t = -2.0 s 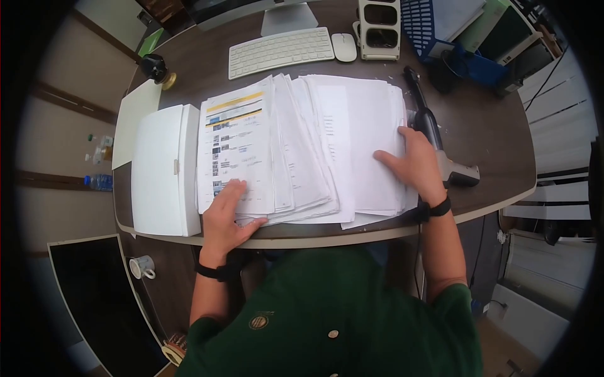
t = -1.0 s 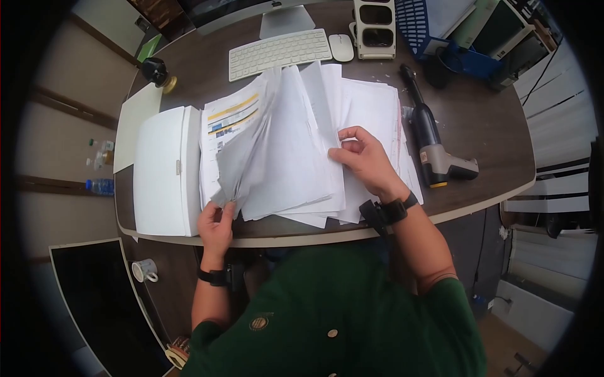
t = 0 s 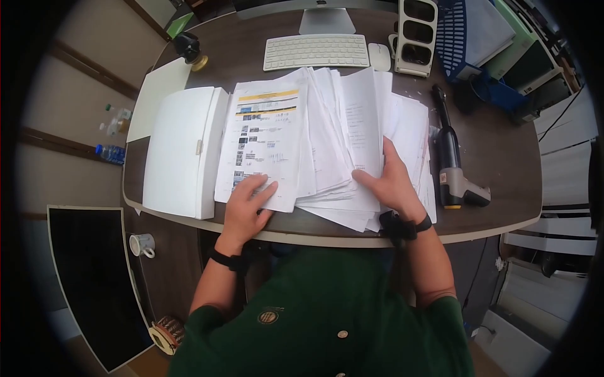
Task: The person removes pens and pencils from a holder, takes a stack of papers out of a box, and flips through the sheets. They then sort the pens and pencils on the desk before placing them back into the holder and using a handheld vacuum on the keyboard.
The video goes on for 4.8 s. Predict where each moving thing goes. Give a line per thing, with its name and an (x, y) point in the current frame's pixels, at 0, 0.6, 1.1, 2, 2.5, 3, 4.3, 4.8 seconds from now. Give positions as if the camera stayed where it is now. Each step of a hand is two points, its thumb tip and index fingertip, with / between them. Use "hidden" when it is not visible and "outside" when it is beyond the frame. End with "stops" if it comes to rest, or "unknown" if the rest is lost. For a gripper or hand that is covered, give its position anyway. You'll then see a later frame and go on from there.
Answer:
printed sheets with yellow header: (262, 146) (256, 128) (244, 141) (258, 140) (263, 139) (256, 131) (260, 144) (260, 144)
spread stack of white papers: (344, 146) (343, 145) (334, 147) (347, 151) (355, 154) (349, 155) (354, 149) (354, 149)
left hand: (269, 204)/(275, 184) (233, 184)/(233, 178) (212, 181)/(208, 168) (260, 196)/(246, 170) (256, 199)/(267, 177) (246, 193)/(255, 171) (249, 211)/(233, 183) (272, 216)/(262, 182)
right hand: (357, 173)/(373, 137) (387, 171)/(393, 139) (367, 166)/(369, 144) (392, 163)/(401, 140) (412, 190)/(428, 172) (398, 194)/(408, 185) (473, 173)/(483, 161) (463, 199)/(469, 180)

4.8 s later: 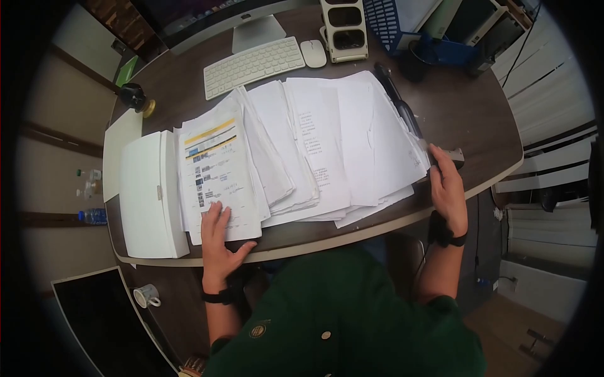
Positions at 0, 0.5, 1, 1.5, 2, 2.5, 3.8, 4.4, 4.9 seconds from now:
printed sheets with yellow header: (219, 172) (219, 172) (219, 172) (204, 169) (215, 169) (224, 176) (216, 166) (214, 172) (215, 171)
spread stack of white papers: (314, 153) (314, 153) (314, 153) (314, 153) (314, 153) (301, 154) (302, 142) (295, 154) (293, 156)
left hand: (248, 239)/(228, 210) (243, 237)/(229, 210) (236, 234)/(228, 210) (199, 222)/(199, 214) (235, 219)/(217, 204) (218, 235)/(218, 224) (231, 230)/(230, 218) (244, 232)/(230, 216) (253, 237)/(252, 220)
right hand: (432, 169)/(433, 148) (427, 180)/(431, 142) (447, 165)/(443, 139) (453, 154)/(455, 135) (283, 191)/(290, 163) (260, 216)/(265, 195) (288, 194)/(301, 164) (281, 205)/(282, 194) (287, 187)/(294, 196)

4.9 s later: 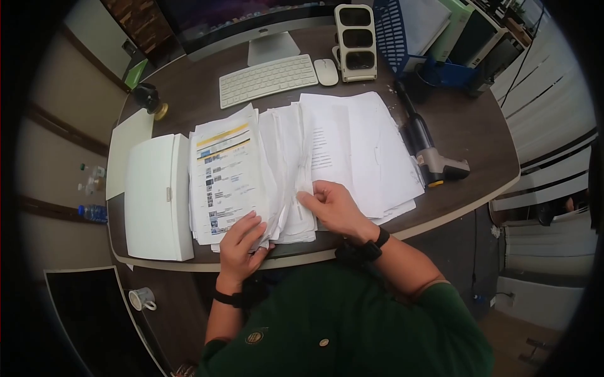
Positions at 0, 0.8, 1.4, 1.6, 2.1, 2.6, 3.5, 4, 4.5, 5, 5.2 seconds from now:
spread stack of white papers: (304, 168) (309, 168) (312, 163) (309, 161) (316, 166) (320, 163) (315, 168) stops
stapled text document: hidden hidden hidden hidden (354, 150) (349, 143) (350, 153) (346, 150) (364, 137) (364, 143) (365, 144)
left hand: (263, 243)/(264, 226) (262, 234)/(254, 218) (259, 225)/(256, 214) (249, 227)/(248, 217) (270, 235)/(270, 225) (270, 237)/(272, 224) (262, 233)/(241, 206) stops
right hand: (299, 196)/(306, 205) (310, 194)/(317, 201) (333, 171)/(343, 153) (329, 153)/(333, 137) (374, 159)/(389, 144) (356, 156)/(357, 142) (370, 168)/(381, 152) (349, 167)/(352, 164) (400, 147)/(395, 141) (379, 160)/(374, 151) (381, 156)/(373, 151)

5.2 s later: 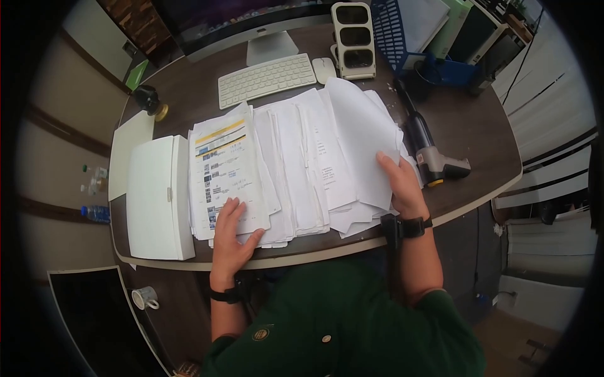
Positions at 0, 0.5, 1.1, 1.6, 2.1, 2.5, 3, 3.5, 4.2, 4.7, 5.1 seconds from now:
stapled text document: (363, 143) (392, 89) (279, 163) (286, 177) (301, 159) (295, 153) (278, 166) (276, 169) (286, 175) (297, 172) (302, 175)
left hand: (259, 232)/(243, 206) (260, 232)/(223, 191) (257, 181)/(258, 166) (235, 176)/(244, 156) (252, 181)/(261, 168) (247, 180)/(256, 168) (252, 181)/(243, 158) (278, 182)/(278, 177) (271, 179)/(281, 178) (262, 180)/(271, 178) (249, 182)/(264, 181)
right hand: (379, 155)/(372, 150) (391, 161)/(394, 136) (299, 242)/(281, 219) (343, 181)/(353, 150) (362, 169)/(358, 150) (362, 174)/(363, 147) (328, 204)/(321, 174) (315, 217)/(299, 193) (314, 222)/(319, 178) (324, 212)/(318, 183) (351, 187)/(326, 184)

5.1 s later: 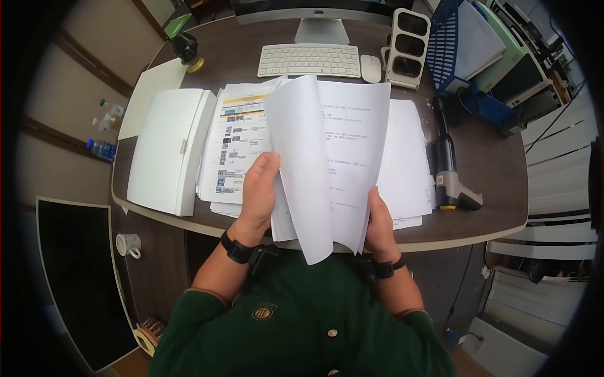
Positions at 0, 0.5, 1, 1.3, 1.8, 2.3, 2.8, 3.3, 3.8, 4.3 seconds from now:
stapled text document: (328, 162) (326, 165) (319, 157) (309, 161) (309, 168) (310, 168) (293, 178) (273, 168) (282, 228) (409, 102)
technical drawing sheet with logo: hidden hidden (387, 155) (387, 155) (386, 157) (390, 143) (368, 138) (323, 170) (338, 156) (336, 144)
left hand: (274, 154)/(289, 157) (266, 155)/(284, 153) (277, 172)/(281, 154) (273, 174)/(275, 161) (278, 175)/(279, 164) (276, 175)/(278, 163) (274, 169)/(282, 159) (284, 176)/(285, 165) (295, 168)/(306, 157) (298, 166)/(300, 153)
right hand: (373, 188)/(348, 177) (377, 186)/(347, 176) (377, 180)/(372, 165) (378, 175)/(403, 163) (387, 163)/(392, 169) (387, 160)/(385, 158) (328, 191)/(329, 173) (296, 225)/(294, 193) (371, 183)/(374, 166) (379, 184)/(378, 175)

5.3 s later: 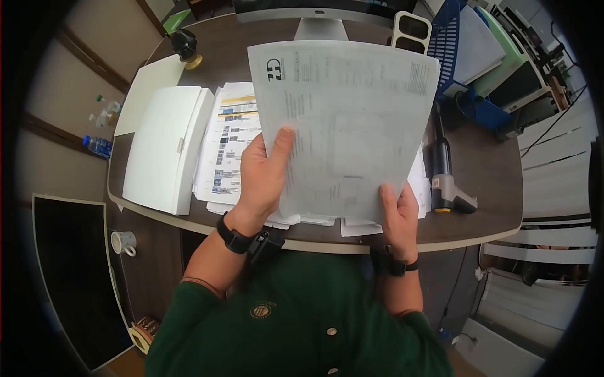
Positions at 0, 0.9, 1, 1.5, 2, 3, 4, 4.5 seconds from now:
technical drawing sheet with logo: (342, 130) (340, 134) (340, 134) (338, 143) (344, 144) (356, 163) (356, 166) (352, 167)
left hand: (286, 128)/(299, 122) (296, 138)/(304, 126) (296, 140)/(304, 128) (294, 144)/(303, 135) (295, 147)/(304, 134) (293, 149)/(303, 150) stops

